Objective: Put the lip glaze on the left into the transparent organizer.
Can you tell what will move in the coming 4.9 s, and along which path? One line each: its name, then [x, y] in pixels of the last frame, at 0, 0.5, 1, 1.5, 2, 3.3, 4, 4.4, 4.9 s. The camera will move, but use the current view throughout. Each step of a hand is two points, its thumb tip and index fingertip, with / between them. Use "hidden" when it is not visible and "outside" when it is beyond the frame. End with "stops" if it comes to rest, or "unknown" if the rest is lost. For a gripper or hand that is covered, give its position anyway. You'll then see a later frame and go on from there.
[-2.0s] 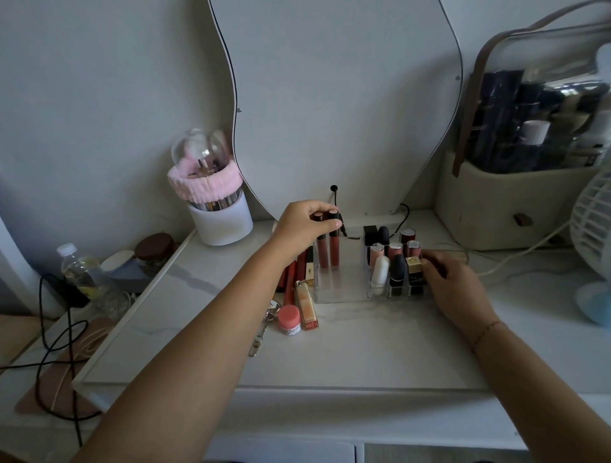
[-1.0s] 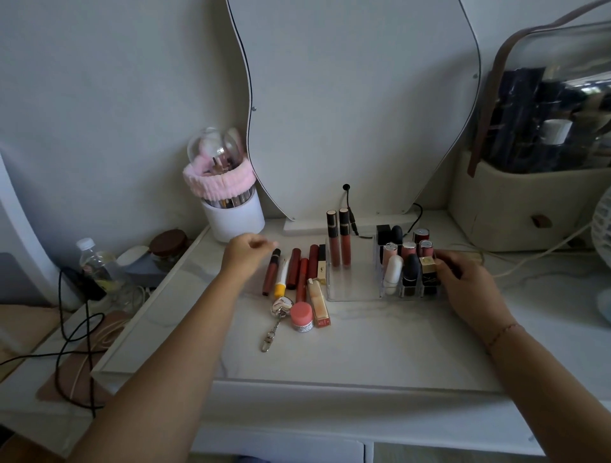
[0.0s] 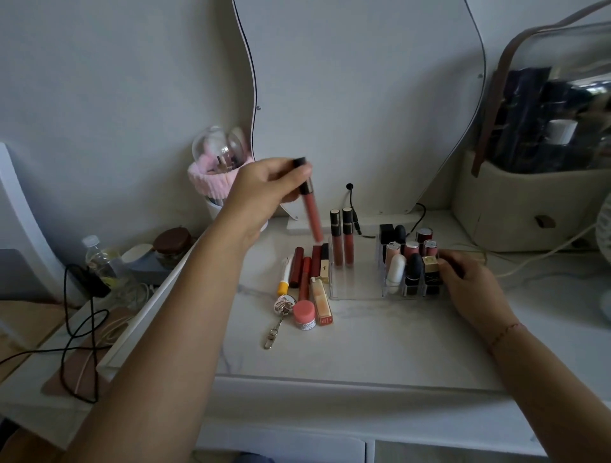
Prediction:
coral lip glaze with black cap: [309, 200] [367, 217] [360, 236] stops
glossy dark red lip tube: [296, 267] [296, 267] [296, 267] [296, 267] [296, 267] [293, 240] [378, 207] [373, 227] [370, 243]
left hand: [306, 169]/[311, 163] [375, 197]/[372, 186] [367, 217]/[366, 205] [367, 206]/[357, 193] [296, 258]/[287, 252] [297, 240]/[297, 241] [387, 185]/[386, 173] [382, 209]/[379, 200] [377, 226]/[375, 213]

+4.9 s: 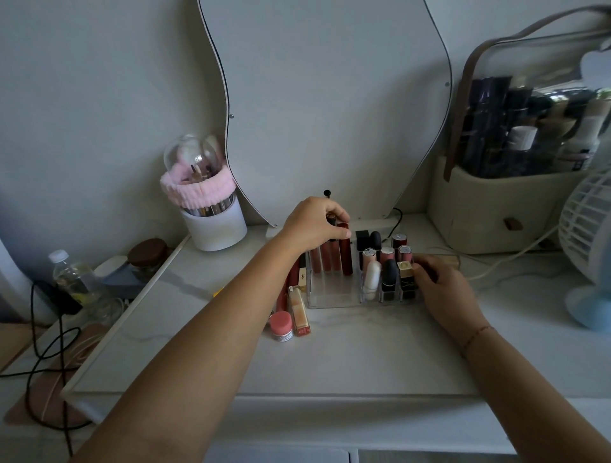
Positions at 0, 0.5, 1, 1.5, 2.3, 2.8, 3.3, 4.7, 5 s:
long orange-red lip glaze: [283, 298] [283, 298] [283, 298] [275, 292] [271, 244] [298, 237] [303, 255] [302, 263] [302, 263]
left hand: [353, 234]/[350, 220] [357, 231]/[351, 217] [289, 253]/[280, 255] [287, 273]/[280, 263] [278, 216]/[279, 206] [308, 206]/[308, 199] [312, 232]/[309, 224] [290, 258]/[283, 252] [292, 257]/[290, 247]

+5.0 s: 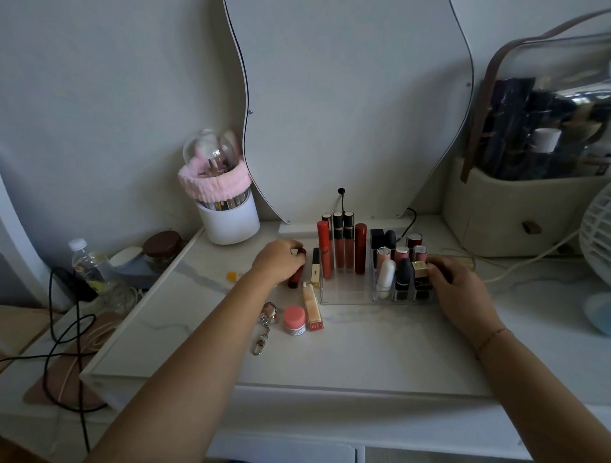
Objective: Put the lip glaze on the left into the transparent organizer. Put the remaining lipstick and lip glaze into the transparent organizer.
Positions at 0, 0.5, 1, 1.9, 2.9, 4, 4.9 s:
matte red lip tube: [297, 269] [289, 249] [338, 247] [346, 261] [343, 254] stops
peach-gold square lip glaze: [312, 306] [312, 306] [312, 306] [312, 306] [312, 306] [300, 262] [359, 266]
left hand: [304, 254]/[303, 243] [291, 235]/[289, 225] [341, 230]/[338, 220] [346, 243]/[341, 234] [276, 267]/[274, 266] [302, 250]/[299, 237] [363, 264]/[353, 260]

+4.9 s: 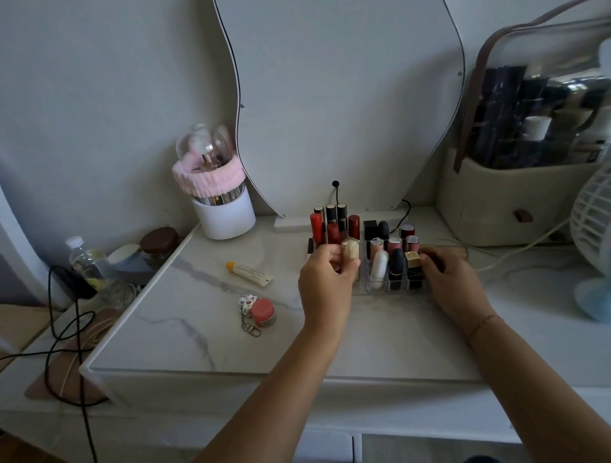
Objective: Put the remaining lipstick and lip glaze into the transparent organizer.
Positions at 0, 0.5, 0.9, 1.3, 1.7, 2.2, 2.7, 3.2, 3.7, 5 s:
slim black and gold lipstick: [310, 247] [310, 247] [310, 247] [310, 247] [310, 247] [304, 246] [284, 233] [339, 242] [343, 250] [341, 251]
left hand: [356, 255]/[346, 252] [351, 261]/[346, 254] [348, 255]/[347, 250] [343, 254]/[341, 247] [302, 244]/[295, 241] [300, 251]/[298, 249] [289, 227]/[286, 217] [345, 246]/[334, 238] [349, 260]/[338, 255] [341, 262]/[337, 261]
right hand: [420, 253]/[414, 249] [421, 254]/[415, 250] [419, 254]/[414, 250] [420, 253]/[412, 252] [428, 249]/[419, 264] [427, 249]/[418, 265] [425, 249]/[416, 260] [425, 250]/[418, 264] stops

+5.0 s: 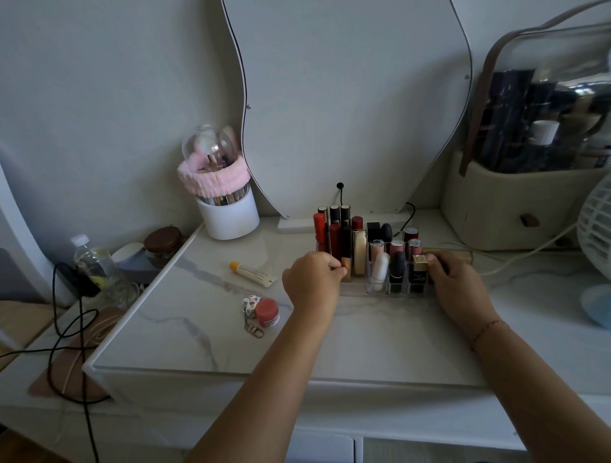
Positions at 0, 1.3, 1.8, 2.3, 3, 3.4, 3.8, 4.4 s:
white tube with yellow cap: [252, 274] [252, 274] [259, 271] [308, 233] [322, 250] stops
left hand: [345, 264]/[341, 263] [306, 257]/[306, 257] [248, 277]/[264, 263] [317, 235]/[311, 228] [330, 253]/[318, 248] [328, 253]/[314, 244] [297, 251]/[286, 244] [288, 262]/[290, 266]
right hand: [429, 254]/[423, 269] [432, 253]/[424, 270] [436, 251]/[422, 257] [433, 252]/[421, 261] [432, 253]/[421, 261] [431, 253]/[421, 260] [462, 253]/[464, 237] [458, 259]/[458, 249]

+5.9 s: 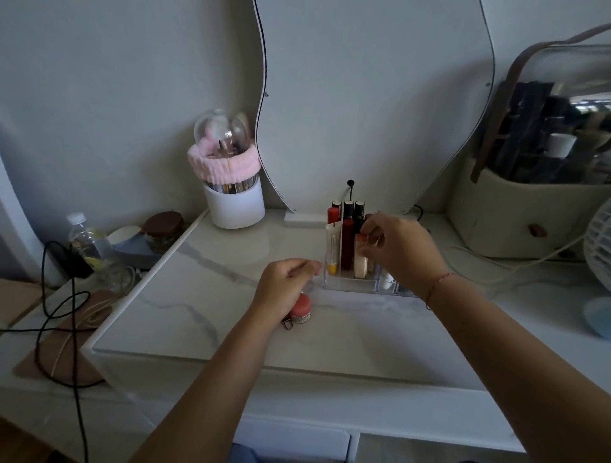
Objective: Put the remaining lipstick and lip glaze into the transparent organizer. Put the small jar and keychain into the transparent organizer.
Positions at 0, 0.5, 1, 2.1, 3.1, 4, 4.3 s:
small jar with pink lid: [300, 308] [300, 308] [300, 308] [349, 317] [359, 315] stops
silver charm keychain: [287, 323] [287, 323] [287, 323] [319, 248] [358, 246] [352, 267] [352, 266]
left hand: [315, 262]/[324, 267] [315, 262]/[325, 268] [290, 263]/[302, 265] [320, 252]/[316, 229] [345, 256]/[334, 232] [349, 277]/[336, 255] [350, 278]/[334, 254]
right hand: [358, 244]/[361, 230] [369, 246]/[369, 232] [372, 245]/[374, 227] [336, 318]/[342, 300] stops

